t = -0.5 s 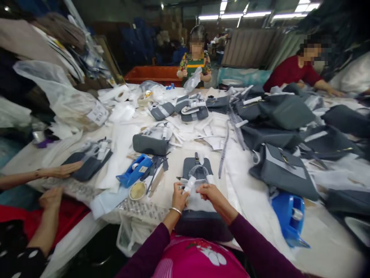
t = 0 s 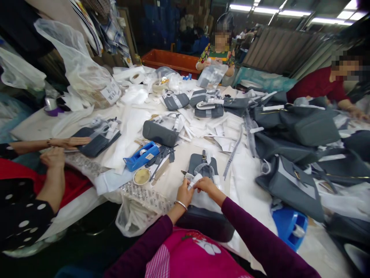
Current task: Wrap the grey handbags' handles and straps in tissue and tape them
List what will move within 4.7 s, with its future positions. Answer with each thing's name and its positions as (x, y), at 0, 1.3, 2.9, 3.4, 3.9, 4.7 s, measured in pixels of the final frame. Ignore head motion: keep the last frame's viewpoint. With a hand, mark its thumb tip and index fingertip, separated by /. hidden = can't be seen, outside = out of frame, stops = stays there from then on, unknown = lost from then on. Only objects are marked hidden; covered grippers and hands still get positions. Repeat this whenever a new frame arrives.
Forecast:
grey handbag with gold clasp: (203, 199) (201, 191) (227, 186) (206, 193) (204, 195) (208, 192)
right hand: (195, 187)/(196, 190) (194, 186)/(193, 182) (236, 187)/(227, 178) (222, 190)/(218, 180) (224, 195)/(228, 187) (221, 181)/(227, 176)

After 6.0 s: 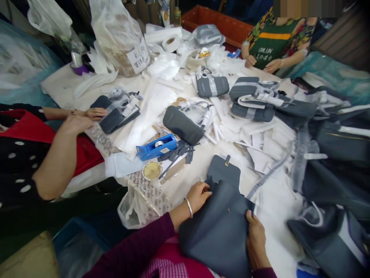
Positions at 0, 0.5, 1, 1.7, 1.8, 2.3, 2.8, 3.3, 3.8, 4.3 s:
grey handbag with gold clasp: (219, 222) (219, 221) (217, 223) (214, 223) (214, 221) (213, 218) (212, 217) (216, 218) (217, 215) (218, 212)
left hand: (211, 194)/(212, 190) (198, 200)/(195, 205) (194, 204)/(190, 209) (189, 205)/(187, 209) (188, 209)/(186, 210) (188, 203)/(188, 202) (201, 191)/(196, 191) (209, 193)/(216, 183) (222, 204)/(228, 194) (221, 202)/(227, 193)

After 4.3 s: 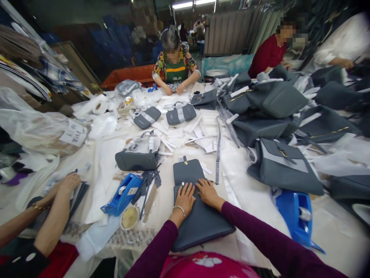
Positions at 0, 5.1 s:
right hand: (198, 191)/(194, 183) (305, 178)/(303, 174)

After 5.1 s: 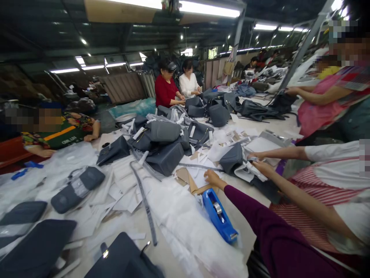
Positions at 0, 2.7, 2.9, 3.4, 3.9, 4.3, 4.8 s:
right hand: (207, 180)/(206, 178) outside outside/(128, 261) (133, 264)/(124, 250) outside outside outside

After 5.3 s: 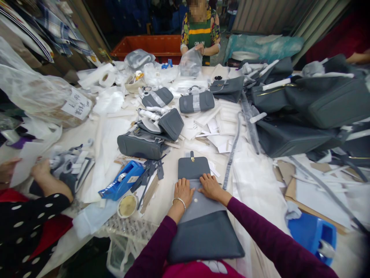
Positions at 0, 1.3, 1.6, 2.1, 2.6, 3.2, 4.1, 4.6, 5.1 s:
left hand: (193, 188)/(190, 185) (196, 189)/(191, 187) (190, 185)/(190, 187) (189, 184)/(189, 186) (181, 187)/(185, 179) (201, 202)/(201, 188) (197, 199)/(200, 188) unknown
right hand: (199, 190)/(201, 183) (201, 191)/(201, 185) (202, 187)/(203, 186) (203, 186)/(198, 181) (201, 188)/(197, 185) (221, 183)/(218, 181) (208, 195)/(207, 183) (240, 181)/(237, 181) (300, 176)/(297, 174)

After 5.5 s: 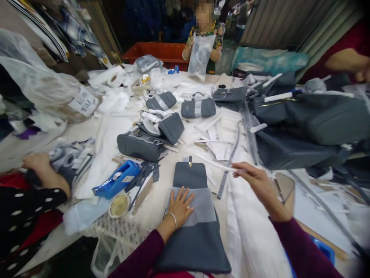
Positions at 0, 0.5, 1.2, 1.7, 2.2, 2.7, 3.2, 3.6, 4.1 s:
grey handbag with gold clasp: (194, 222) (194, 222) (194, 222) (192, 224) (193, 236) stops
white padding strip: (216, 164) (182, 186) (188, 189) (188, 189) hidden hidden hidden hidden hidden
left hand: (193, 209)/(195, 195) (194, 209)/(193, 194) (194, 210)/(188, 192) (194, 211)/(189, 192) (194, 213)/(189, 195) (185, 222)/(182, 197) (183, 220)/(173, 192) stops
right hand: (238, 173)/(232, 168) (192, 189)/(190, 190) (195, 191)/(190, 191) (194, 165)/(193, 161) (190, 192)/(190, 190) (189, 217)/(193, 216) (189, 210)/(190, 212) (189, 213)/(189, 214) (188, 217)/(187, 217)

